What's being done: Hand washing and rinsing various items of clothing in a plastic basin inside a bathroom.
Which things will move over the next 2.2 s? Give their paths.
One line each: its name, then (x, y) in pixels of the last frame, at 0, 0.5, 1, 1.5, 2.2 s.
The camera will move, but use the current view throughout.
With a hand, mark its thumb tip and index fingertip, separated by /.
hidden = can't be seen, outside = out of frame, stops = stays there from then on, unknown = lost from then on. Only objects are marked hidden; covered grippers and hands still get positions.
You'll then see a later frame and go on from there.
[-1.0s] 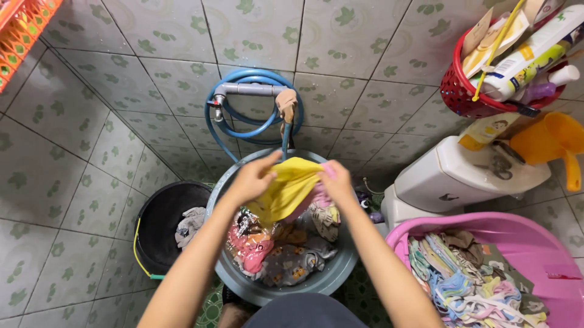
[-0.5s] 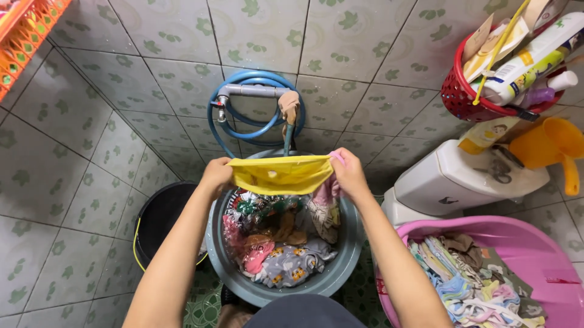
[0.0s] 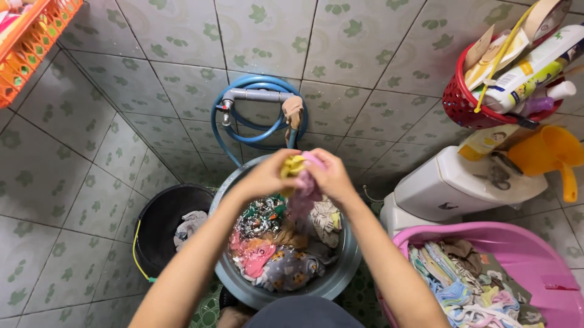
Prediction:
yellow and pink clothes bunch: (300, 178) (295, 172) (267, 182) (278, 174) (237, 173)
left hand: (298, 178)/(300, 158) (291, 160)/(296, 157) (255, 187)/(275, 189) (264, 161)/(265, 157) (224, 156)/(225, 150)
right hand: (309, 160)/(305, 161) (270, 204)/(296, 169) (278, 180)/(274, 154) (293, 161)/(286, 154) (251, 167)/(244, 152)

